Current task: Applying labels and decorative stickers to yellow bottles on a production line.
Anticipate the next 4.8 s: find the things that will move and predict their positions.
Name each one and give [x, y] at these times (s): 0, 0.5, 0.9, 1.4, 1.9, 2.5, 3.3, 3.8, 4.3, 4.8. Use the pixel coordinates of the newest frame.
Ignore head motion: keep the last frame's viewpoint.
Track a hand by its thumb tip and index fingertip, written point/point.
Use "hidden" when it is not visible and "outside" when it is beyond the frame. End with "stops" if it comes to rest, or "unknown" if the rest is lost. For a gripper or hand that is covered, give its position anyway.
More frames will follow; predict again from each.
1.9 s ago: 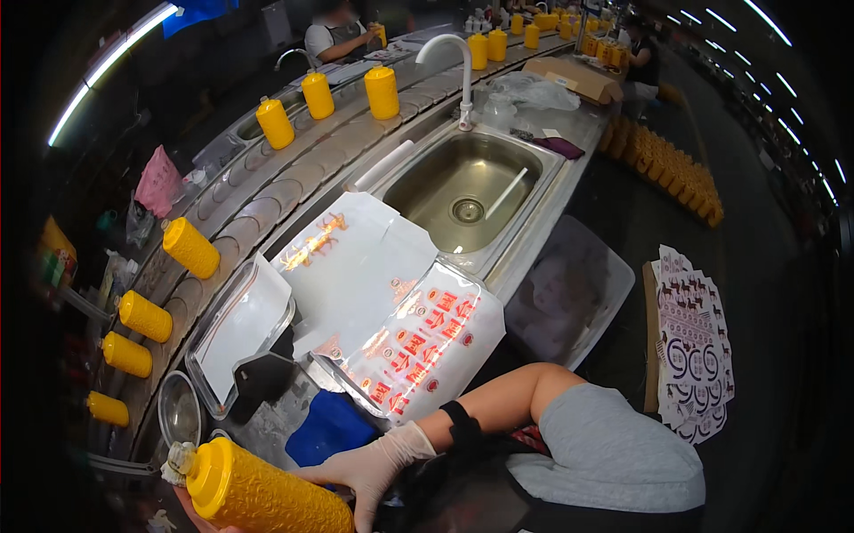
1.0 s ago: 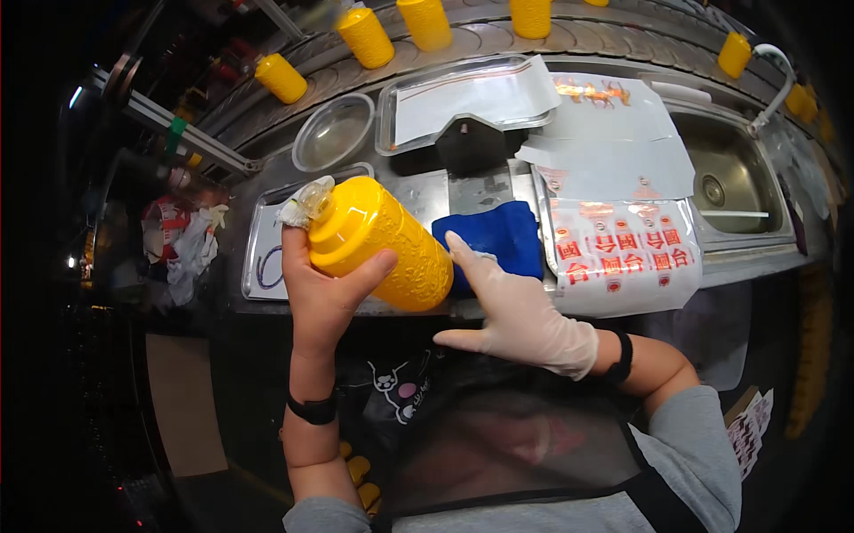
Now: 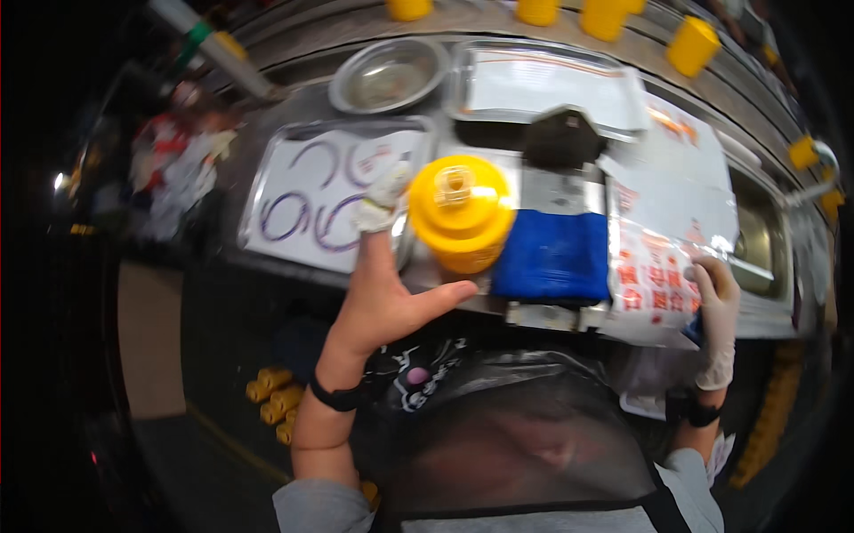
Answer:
curved blue patterned decal strip: [324, 149] [324, 149] [324, 149] [315, 168] [307, 160] [219, 215] [361, 406] [459, 353] [454, 302] [463, 286]
small blue squeegee: [694, 328] [670, 306] [679, 308] [672, 292] [666, 296] [626, 325] [525, 383] [563, 363] [561, 328] [560, 300]
left hand: [461, 284]/[399, 174] [309, 194]/[301, 160] [333, 172]/[336, 143] [324, 167]/[334, 152] [311, 156]/[316, 143] [273, 199]/[260, 147] [359, 325]/[306, 258] [423, 293]/[372, 235] [416, 250]/[369, 212] [406, 237]/[355, 201]
right hand: [698, 268]/[695, 264] [666, 243]/[662, 237] [676, 245]/[672, 240] [663, 233]/[660, 225] [658, 236]/[655, 228] [498, 325]/[484, 309] [472, 327]/[441, 282] [520, 290]/[501, 235] [519, 253]/[510, 190] [503, 225]/[494, 145]

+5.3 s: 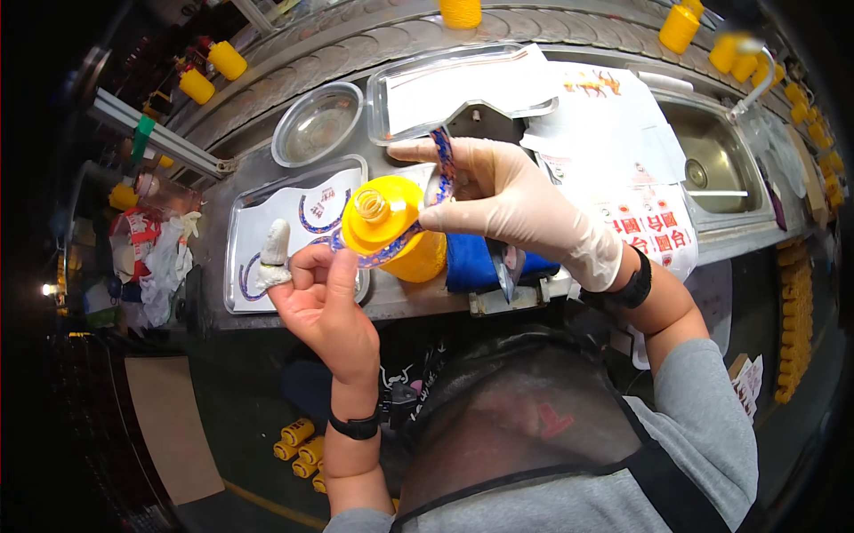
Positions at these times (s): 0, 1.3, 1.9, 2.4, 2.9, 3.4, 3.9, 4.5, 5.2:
small blue squeegee: [506, 274] [514, 253] [521, 240] [483, 256] [473, 266] [469, 264] stops
left hand: [350, 254]/[284, 226] [367, 260]/[326, 254] [373, 248]/[335, 252] [391, 251]/[331, 239] [386, 246]/[334, 220] [357, 229]/[347, 217] [352, 223]/[348, 221] [354, 218]/[350, 209] [352, 223]/[349, 206]
right hand: [422, 219]/[393, 156] [435, 215]/[424, 133] [436, 201]/[427, 127] [424, 227]/[420, 116] [413, 236]/[411, 119] [415, 237]/[410, 119] [415, 239]/[416, 119] [411, 237]/[411, 119] [409, 235]/[408, 119]

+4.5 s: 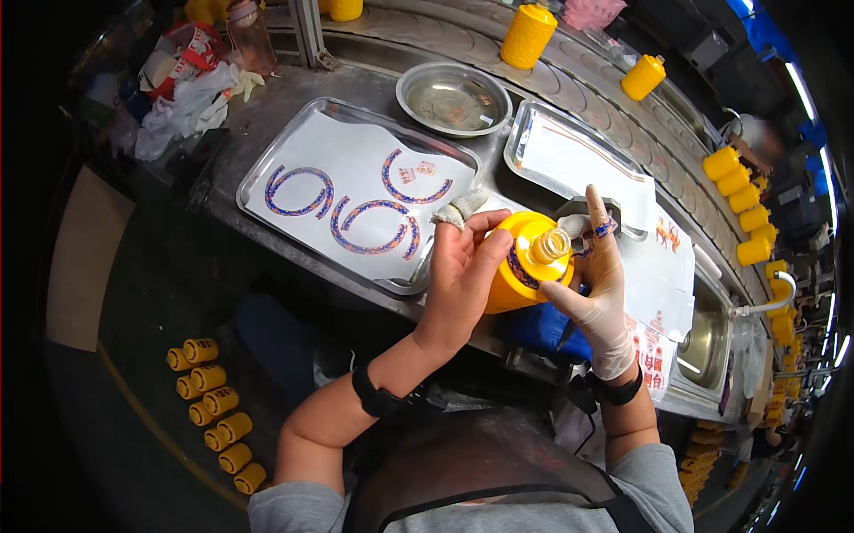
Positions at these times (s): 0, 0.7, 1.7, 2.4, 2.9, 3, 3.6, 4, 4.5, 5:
curved blue patterned decal strip: [526, 277] [524, 277] [523, 281] [518, 276] [528, 279] [528, 279] [521, 283] [514, 287] [500, 279] [521, 284]
left hand: [504, 234]/[492, 219] [504, 239]/[493, 215] [505, 292]/[500, 251] [515, 325]/[526, 290] [533, 293]/[515, 227] [533, 296]/[514, 218] [524, 290]/[512, 212] [493, 308]/[478, 241] [514, 322]/[516, 293] [529, 300]/[507, 229]
right hand: [541, 286]/[591, 191] [541, 283]/[589, 189] [539, 289]/[587, 195] [567, 267]/[579, 193] [556, 275]/[578, 193] [556, 273]/[580, 192] [541, 287]/[578, 199] [539, 287]/[573, 199] [546, 283]/[571, 201] [549, 277]/[578, 198]

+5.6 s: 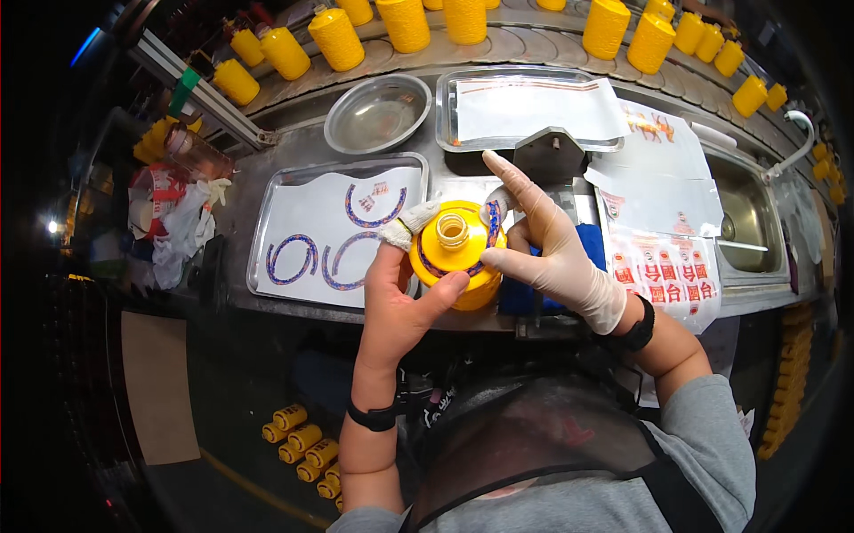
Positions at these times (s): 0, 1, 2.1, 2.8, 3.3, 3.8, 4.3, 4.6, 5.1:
small blue squeegee: [538, 305] [539, 310] [541, 302] [531, 316] [528, 318] [528, 318] [523, 323] stops
left hand: [464, 276]/[437, 209] [468, 271]/[436, 214] [486, 292]/[421, 251] [460, 281]/[435, 200] [479, 286]/[437, 209] [466, 281]/[432, 197] [466, 267]/[434, 203] stops
right hand: [488, 260]/[493, 161] [490, 268]/[490, 165] [494, 248]/[488, 166] [495, 269]/[491, 179] [501, 253]/[504, 174] [493, 260]/[500, 202] [478, 270]/[491, 213] stops

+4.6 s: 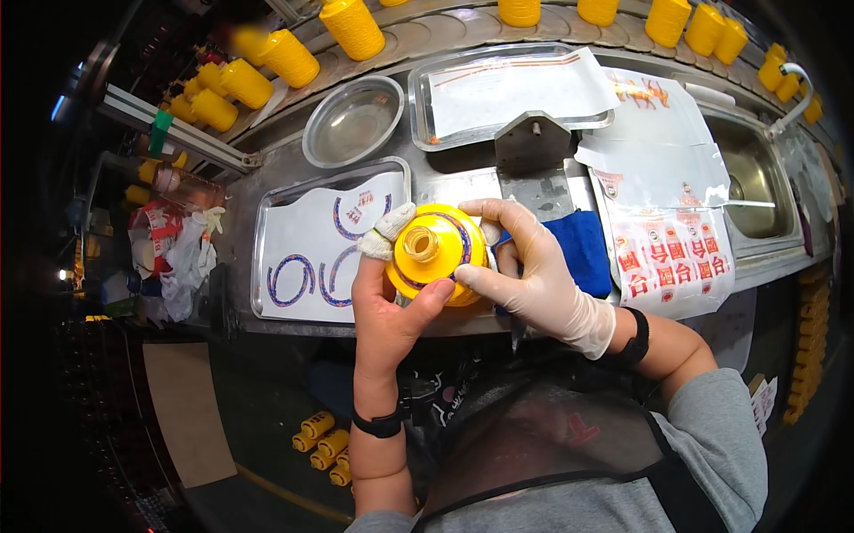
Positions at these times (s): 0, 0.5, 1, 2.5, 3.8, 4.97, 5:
curved blue patterned decal strip: [460, 264] [460, 264] [457, 270] [444, 273] [413, 240] [439, 257] [439, 257]
left hand: [448, 281]/[409, 214] [448, 280]/[408, 216] [449, 279]/[410, 213] [479, 289]/[414, 213] [480, 269]/[408, 229] [489, 274]/[401, 233] [487, 275]/[400, 234]
right hand: [461, 279]/[472, 215] [463, 278]/[471, 216] [499, 310]/[481, 261] [511, 310]/[465, 275] [450, 317]/[400, 287] [502, 313]/[483, 241] [502, 308]/[484, 235]

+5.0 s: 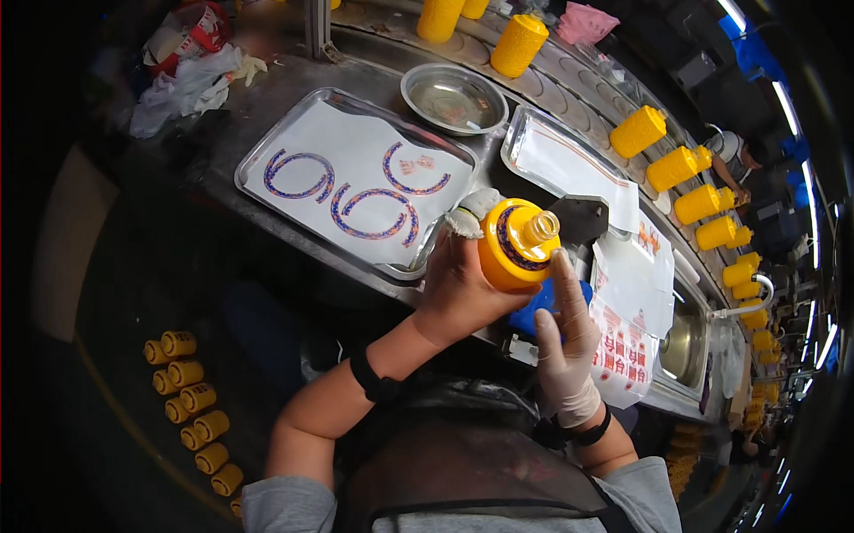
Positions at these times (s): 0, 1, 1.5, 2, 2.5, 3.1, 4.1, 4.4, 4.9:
yellow bottle: [516, 245] [518, 254] [516, 247] [518, 246] [525, 246] [517, 254] [510, 263] [512, 261] [515, 239]
curved blue patterned decal strip: [508, 249] [522, 270] [506, 243] [505, 246] [508, 225] [513, 268] [512, 263] [511, 261] [514, 218]
left hand: [529, 286]/[497, 211] [519, 305]/[498, 188] [526, 302]/[500, 199] [531, 292]/[498, 201] [527, 286]/[503, 215] [518, 291]/[506, 209] [498, 288]/[496, 250] [506, 301]/[490, 231] [535, 260]/[495, 176]
right hand: [542, 314]/[567, 254] [520, 215]/[506, 232] [571, 298]/[540, 282] [535, 322]/[530, 275] [500, 314]/[502, 256] [541, 307]/[566, 229] [524, 304]/[562, 254] [538, 335]/[556, 288] [606, 309]/[596, 295]

